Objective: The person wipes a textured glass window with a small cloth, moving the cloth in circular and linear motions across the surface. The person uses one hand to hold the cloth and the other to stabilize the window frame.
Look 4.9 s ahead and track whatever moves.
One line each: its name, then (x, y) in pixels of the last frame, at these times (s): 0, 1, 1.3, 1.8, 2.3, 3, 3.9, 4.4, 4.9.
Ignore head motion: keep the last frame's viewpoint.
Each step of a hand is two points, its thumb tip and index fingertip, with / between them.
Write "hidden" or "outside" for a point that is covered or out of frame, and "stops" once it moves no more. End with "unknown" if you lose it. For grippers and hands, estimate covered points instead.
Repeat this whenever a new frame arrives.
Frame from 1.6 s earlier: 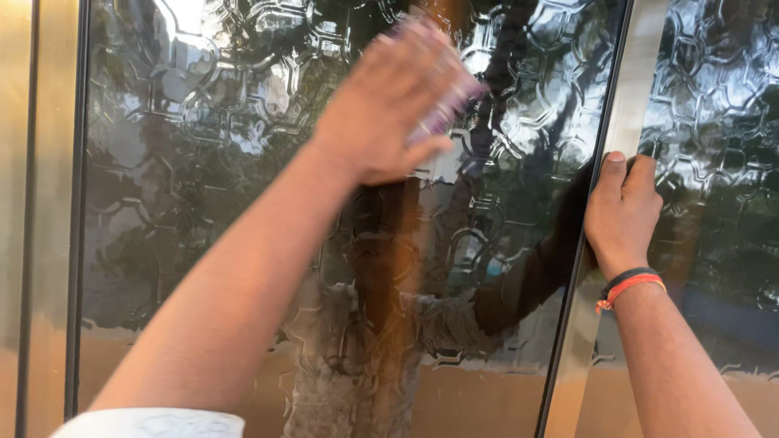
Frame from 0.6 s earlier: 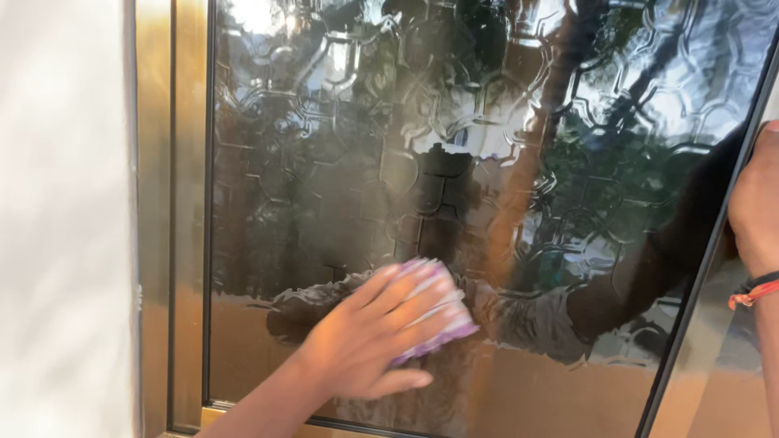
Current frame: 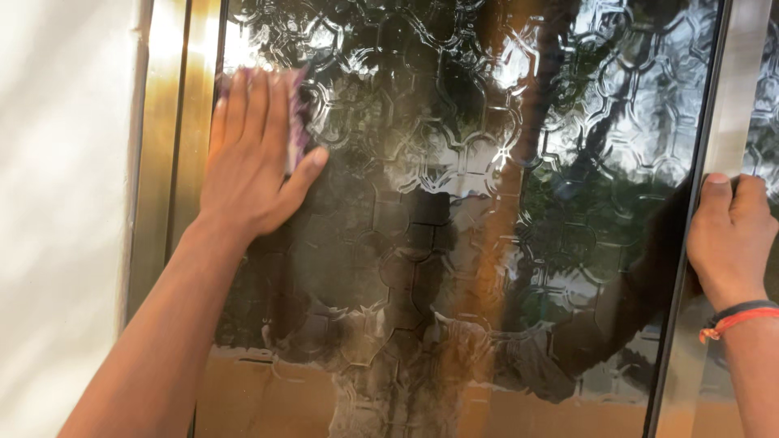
small purple and white checked cloth: (270, 116) (520, 215) (469, 157) (514, 156) (614, 263) (508, 103) (582, 205) (477, 194) (318, 255)
left hand: (323, 152)/(272, 75) (537, 271)/(537, 192) (513, 199)/(463, 119) (552, 216)/(541, 134) (629, 336)/(652, 252) (564, 166)/(514, 91) (618, 283)/(611, 181) (495, 261)/(494, 182) (383, 291)/(319, 220)
right hand: (718, 184)/(721, 198) (715, 178)/(720, 186) (713, 179)/(719, 186) (714, 180)/(722, 185) (714, 181)/(717, 183) (712, 184)/(720, 184) stops

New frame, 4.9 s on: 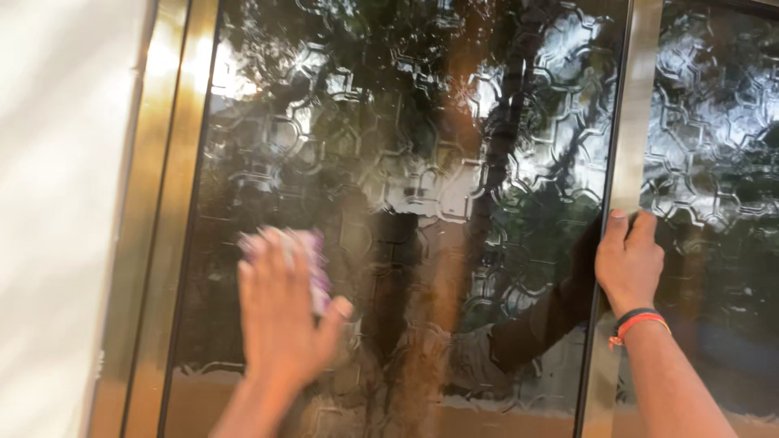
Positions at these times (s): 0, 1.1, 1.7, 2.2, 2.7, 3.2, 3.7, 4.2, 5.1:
small purple and white checked cloth: (290, 268) (238, 235) (568, 309) (416, 204) (287, 171) (521, 257) (272, 133) (537, 223) (564, 215)
left hand: (345, 300)/(292, 238) (293, 249)/(234, 205) (604, 376)/(587, 290) (444, 247)/(429, 179) (347, 182)/(284, 132) (535, 323)/(561, 254) (326, 163)/(275, 97) (541, 292)/(562, 215) (570, 273)/(597, 202)

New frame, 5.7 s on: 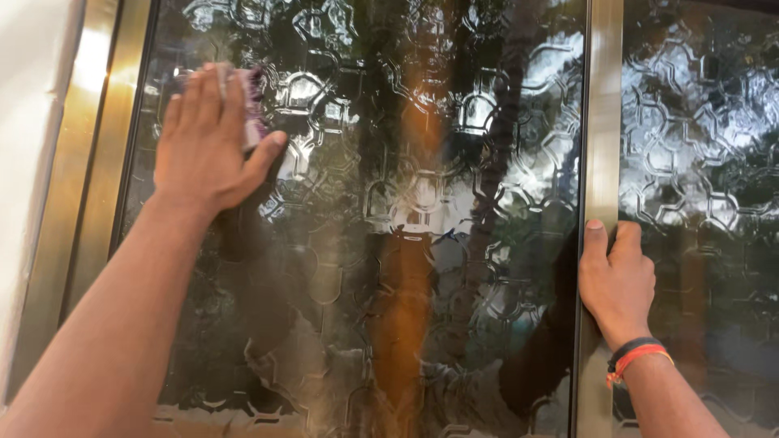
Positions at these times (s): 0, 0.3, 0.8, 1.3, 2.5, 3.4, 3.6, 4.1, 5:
small purple and white checked cloth: (226, 107) (249, 116) (459, 193) (456, 205) (245, 102) (423, 323) (419, 303) (313, 102) (403, 144)
left hand: (280, 136)/(235, 70) (314, 135)/(251, 74) (516, 253)/(487, 166) (507, 259)/(488, 174) (316, 116)/(238, 73) (429, 398)/(452, 301) (421, 372)/(448, 288) (355, 137)/(322, 68) (450, 186)/(412, 106)
right hand: (594, 224)/(607, 234) (593, 225)/(611, 236) (601, 231)/(615, 252) (558, 242)/(601, 212) (554, 329)/(598, 302) (462, 148)/(492, 108) (462, 148)/(489, 105) (464, 155)/(492, 111) (462, 158)/(490, 116)

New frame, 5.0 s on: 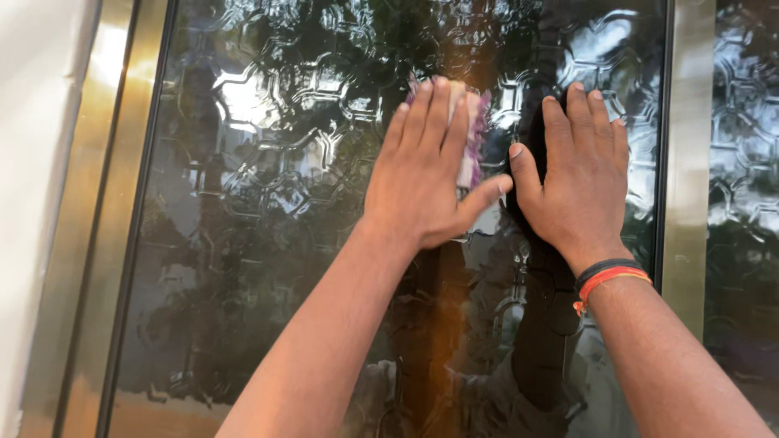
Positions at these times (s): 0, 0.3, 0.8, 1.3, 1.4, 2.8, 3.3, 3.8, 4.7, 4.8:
small purple and white checked cloth: (450, 131) (390, 56) (240, 48) (211, 146) (206, 187) (232, 165) (322, 201) (283, 419) (359, 172) (371, 181)
left hand: (506, 180)/(462, 87) (450, 82)/(402, 9) (300, 73)/(237, 11) (273, 178)/(211, 107) (270, 229)/(207, 152) (302, 201)/(232, 125) (379, 265)/(329, 157) outside/(302, 384) (418, 220)/(369, 132) (432, 235)/(381, 143)
right hand: (516, 148)/(552, 99) (519, 150)/(550, 102) (519, 151)/(551, 108) (519, 153)/(551, 106) (520, 152)/(552, 109) (522, 188)/(556, 149) (525, 192)/(556, 152) stops

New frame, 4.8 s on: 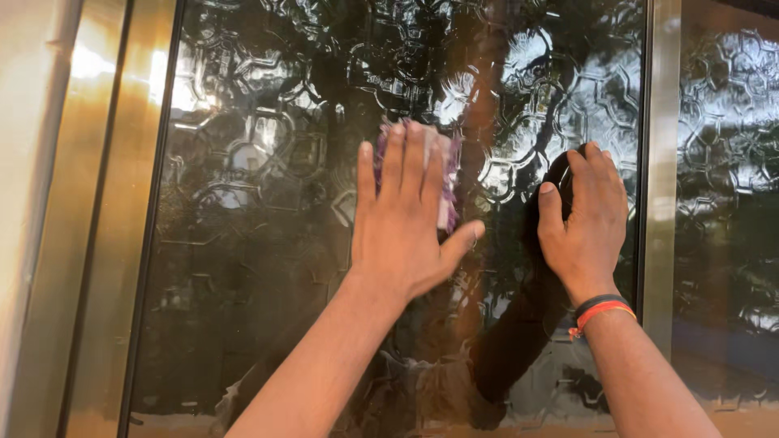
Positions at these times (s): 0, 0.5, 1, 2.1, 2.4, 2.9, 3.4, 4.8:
small purple and white checked cloth: (419, 175) (513, 325) (515, 193) (536, 42) (596, 71) (631, 156) (629, 228) (244, 239)
left hand: (477, 226)/(431, 139) (532, 408)/(536, 304) (559, 240)/(530, 161) (598, 61)/(550, 1) (633, 106)/(615, 42) (640, 195)/(654, 130) (657, 285)/(653, 208) (320, 271)/(241, 198)
right hand: (547, 189)/(571, 155) (550, 190)/(579, 153) (673, 186)/(702, 146) (654, 138)/(679, 136) (670, 139)/(676, 136) (666, 143)/(674, 139) (663, 146)/(669, 144) (641, 161)/(676, 158)

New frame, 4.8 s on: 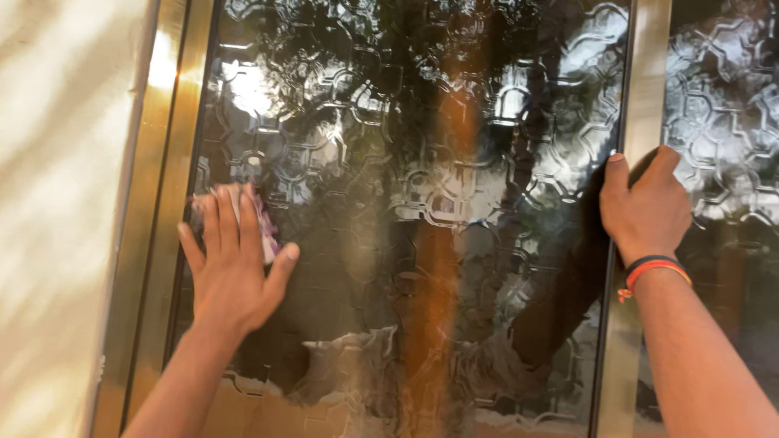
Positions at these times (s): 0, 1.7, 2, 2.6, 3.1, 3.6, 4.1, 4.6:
small purple and white checked cloth: (239, 224) hidden (338, 128) (232, 181) (459, 255) (581, 437) (620, 395) (646, 240)
right hand: (617, 160)/(659, 156) (618, 174)/(653, 169) (614, 173)/(648, 169) (616, 177)/(655, 169) (615, 180)/(655, 170) (621, 213)/(658, 194) (636, 259)/(639, 236) (677, 309)/(613, 328)

